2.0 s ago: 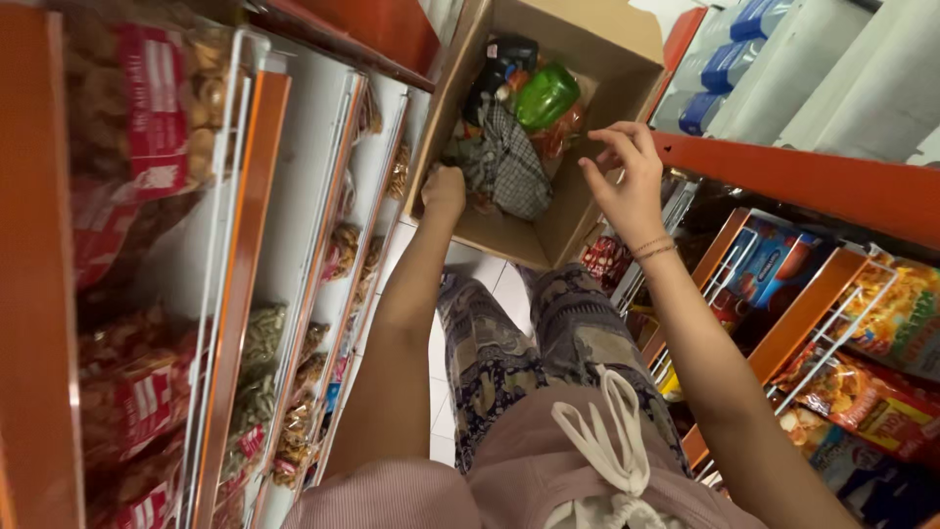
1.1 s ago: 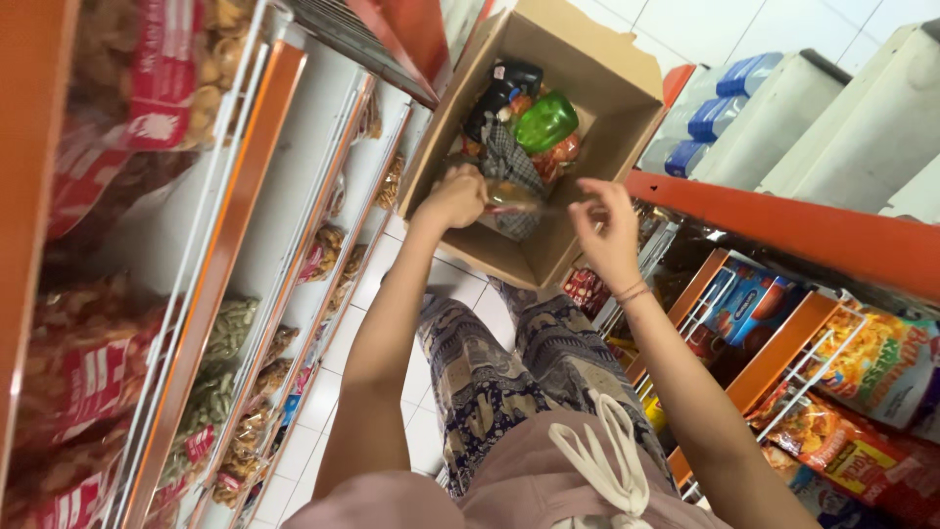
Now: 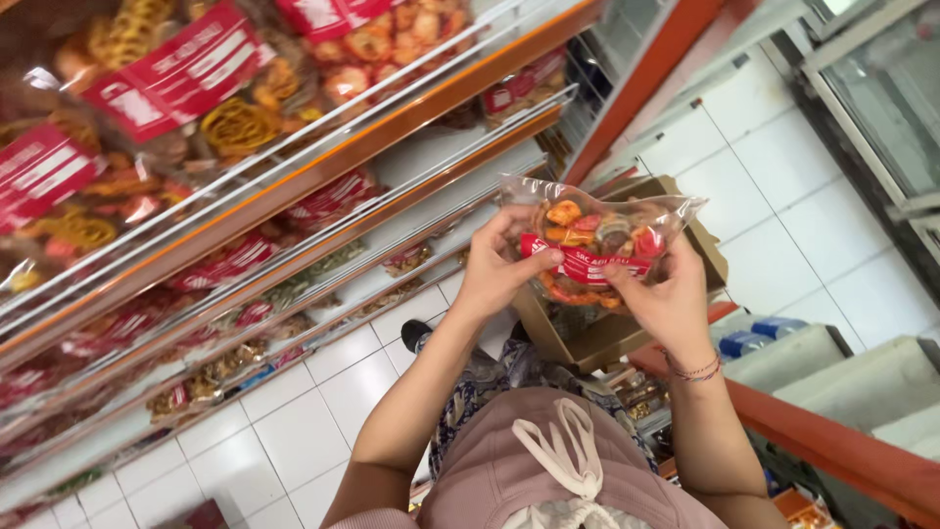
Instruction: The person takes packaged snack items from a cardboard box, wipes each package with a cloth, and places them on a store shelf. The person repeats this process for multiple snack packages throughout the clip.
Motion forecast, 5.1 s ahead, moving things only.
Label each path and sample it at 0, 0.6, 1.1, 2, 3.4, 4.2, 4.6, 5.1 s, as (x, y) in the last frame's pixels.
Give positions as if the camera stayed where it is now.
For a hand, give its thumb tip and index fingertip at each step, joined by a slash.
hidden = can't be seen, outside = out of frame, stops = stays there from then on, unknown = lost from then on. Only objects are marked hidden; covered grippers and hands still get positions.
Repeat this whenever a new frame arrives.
clear bag of mixed snacks with red label: (595, 253) (522, 265) (456, 293) (148, 438) outside outside outside outside
left hand: (561, 251)/(547, 199) (518, 232)/(512, 226) (426, 281)/(419, 255) (167, 511)/(150, 466) outside outside outside outside
right hand: (611, 267)/(632, 224) (521, 304)/(525, 217) (478, 307)/(476, 267) (232, 447)/(214, 415) outside outside outside outside

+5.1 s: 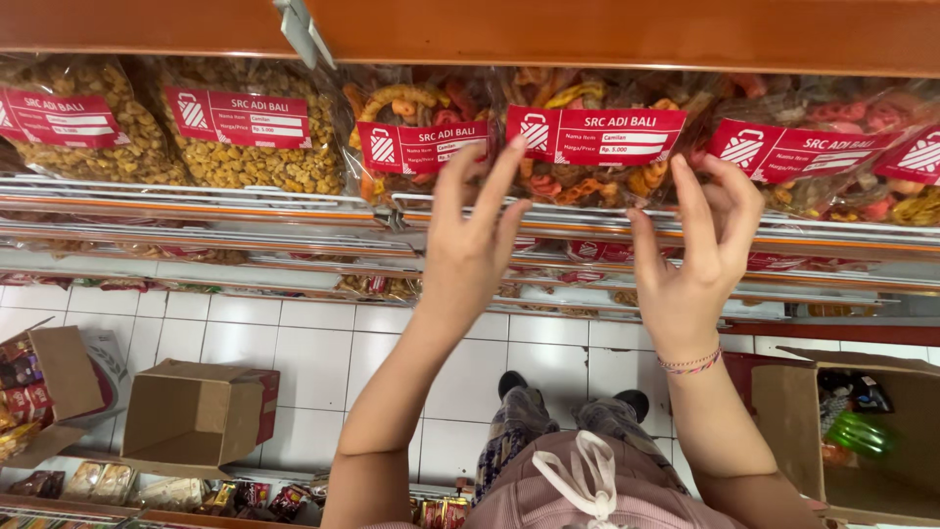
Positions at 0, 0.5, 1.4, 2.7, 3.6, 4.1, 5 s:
left hand: (526, 199)/(521, 138) (525, 171)/(527, 102) (545, 218)/(539, 169) (923, 442)/outside (812, 376)/(811, 365) (819, 384)/(810, 381) outside
right hand: (637, 208)/(673, 164) (633, 177)/(654, 119) (629, 229)/(658, 176) outside outside outside outside

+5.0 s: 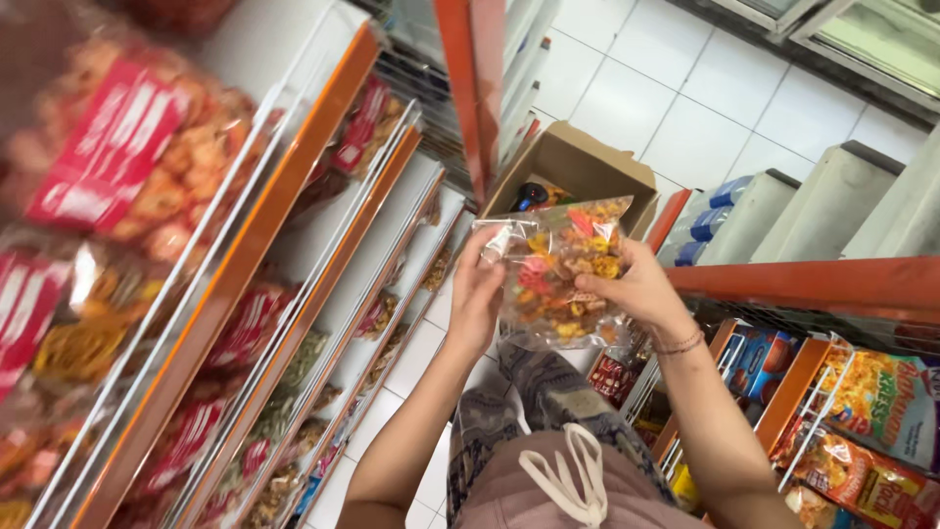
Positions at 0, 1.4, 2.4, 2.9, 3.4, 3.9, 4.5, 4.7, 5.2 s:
clear bag of mixed snacks with red label: (560, 273) (343, 526) outside outside outside outside outside outside outside
left hand: (501, 272)/(500, 240) outside outside outside outside outside outside outside outside
right hand: (574, 279)/(573, 256) (343, 514)/(332, 455) outside outside outside outside outside outside outside

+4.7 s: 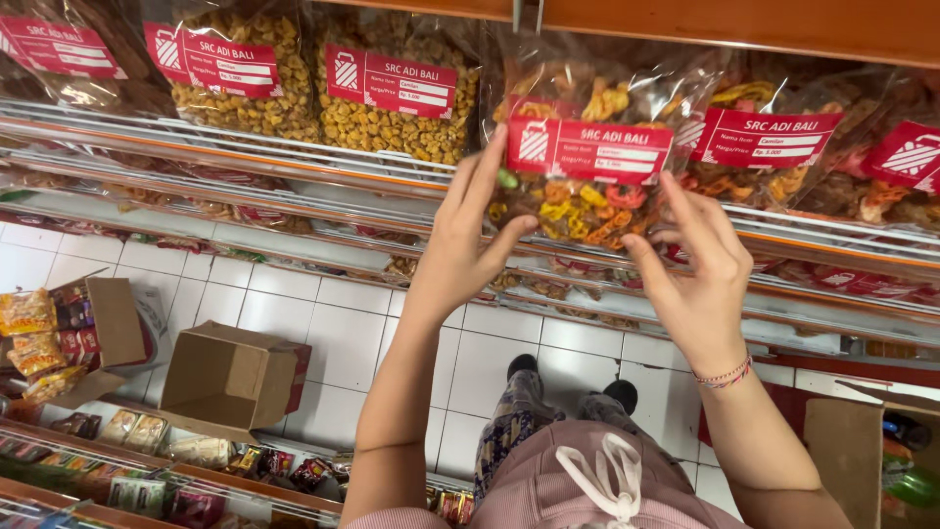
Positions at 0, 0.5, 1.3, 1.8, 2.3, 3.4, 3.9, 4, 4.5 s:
clear bag of mixed snacks with red label: (585, 150) (584, 121) (581, 105) (581, 95) (577, 103) (577, 112) (577, 112) (577, 112) hidden
left hand: (535, 220)/(503, 129) (529, 203)/(529, 131) (522, 179)/(523, 108) (516, 153)/(523, 97) (509, 165)/(517, 113) (498, 196)/(478, 148) (747, 316)/(777, 292) (811, 340)/(849, 321) outside
right hand: (628, 234)/(662, 169) (630, 197)/(653, 142) (628, 177)/(643, 114) (629, 166)/(645, 105) (630, 170)/(645, 118) (642, 210)/(663, 165) (801, 310)/(831, 284) (855, 343)/(894, 319) outside

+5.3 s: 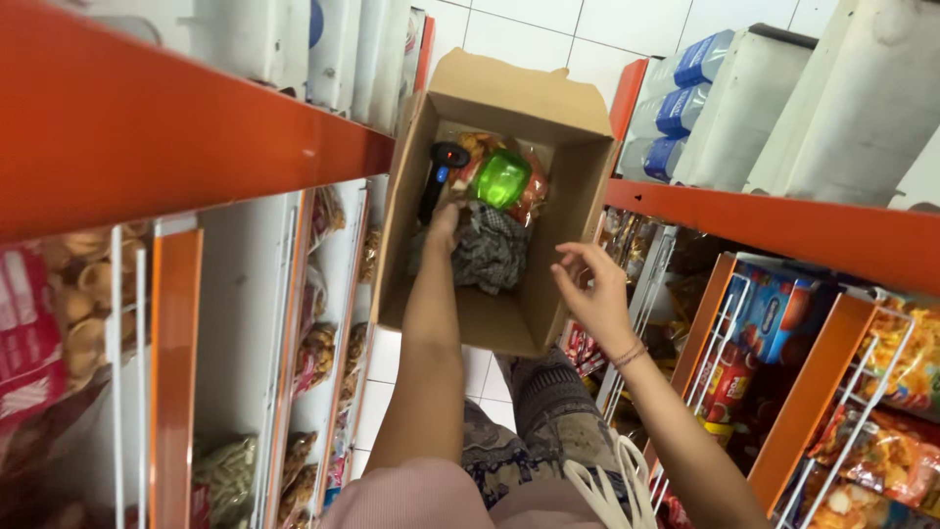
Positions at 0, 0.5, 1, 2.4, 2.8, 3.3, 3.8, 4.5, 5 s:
clear bag of mixed snacks with red label: (473, 156) (486, 166) (522, 202) outside outside outside outside outside outside
left hand: (467, 198)/(464, 180) (478, 191)/(482, 182) (511, 245)/(515, 231) outside outside outside outside outside outside
right hand: (557, 268)/(559, 249) (576, 273)/(577, 254) (575, 276)/(582, 245) outside outside outside outside outside outside

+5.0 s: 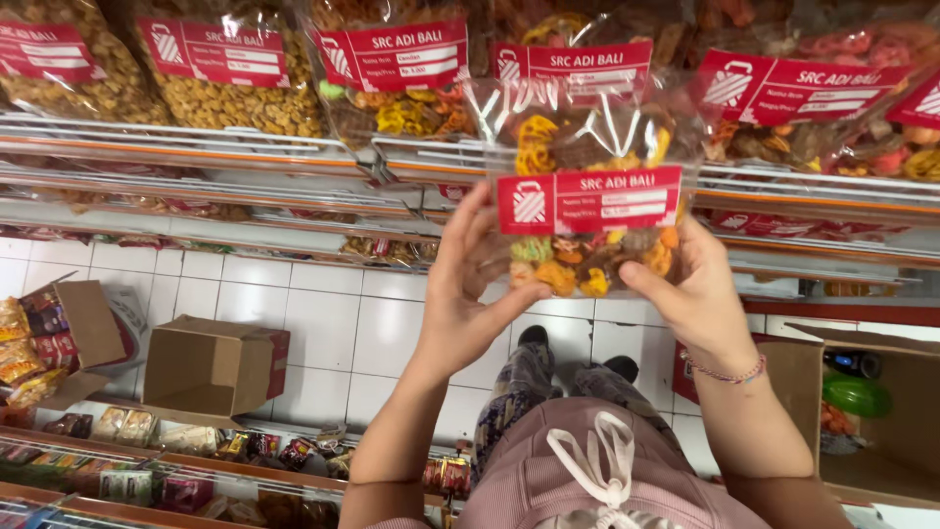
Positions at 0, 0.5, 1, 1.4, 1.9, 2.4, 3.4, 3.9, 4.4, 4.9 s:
clear bag of mixed snacks with red label: (590, 194) (606, 53) (601, 65) (596, 52) (594, 70) (586, 62) (587, 81) (587, 81) hidden hidden
left hand: (546, 287)/(474, 178) (526, 131)/(499, 79) (534, 149)/(523, 96) (538, 124)/(523, 69) (531, 149)/(518, 89) (512, 117)/(511, 73) (613, 242)/(642, 211) outside (894, 438)/(909, 432) (805, 415)/(802, 412)
right hand: (621, 265)/(627, 212) (634, 148)/(715, 65) (636, 140)/(689, 74) (644, 117)/(686, 46) (642, 145)/(675, 87) (660, 127)/(668, 61) (694, 234)/(713, 199) (932, 359)/outside outside outside

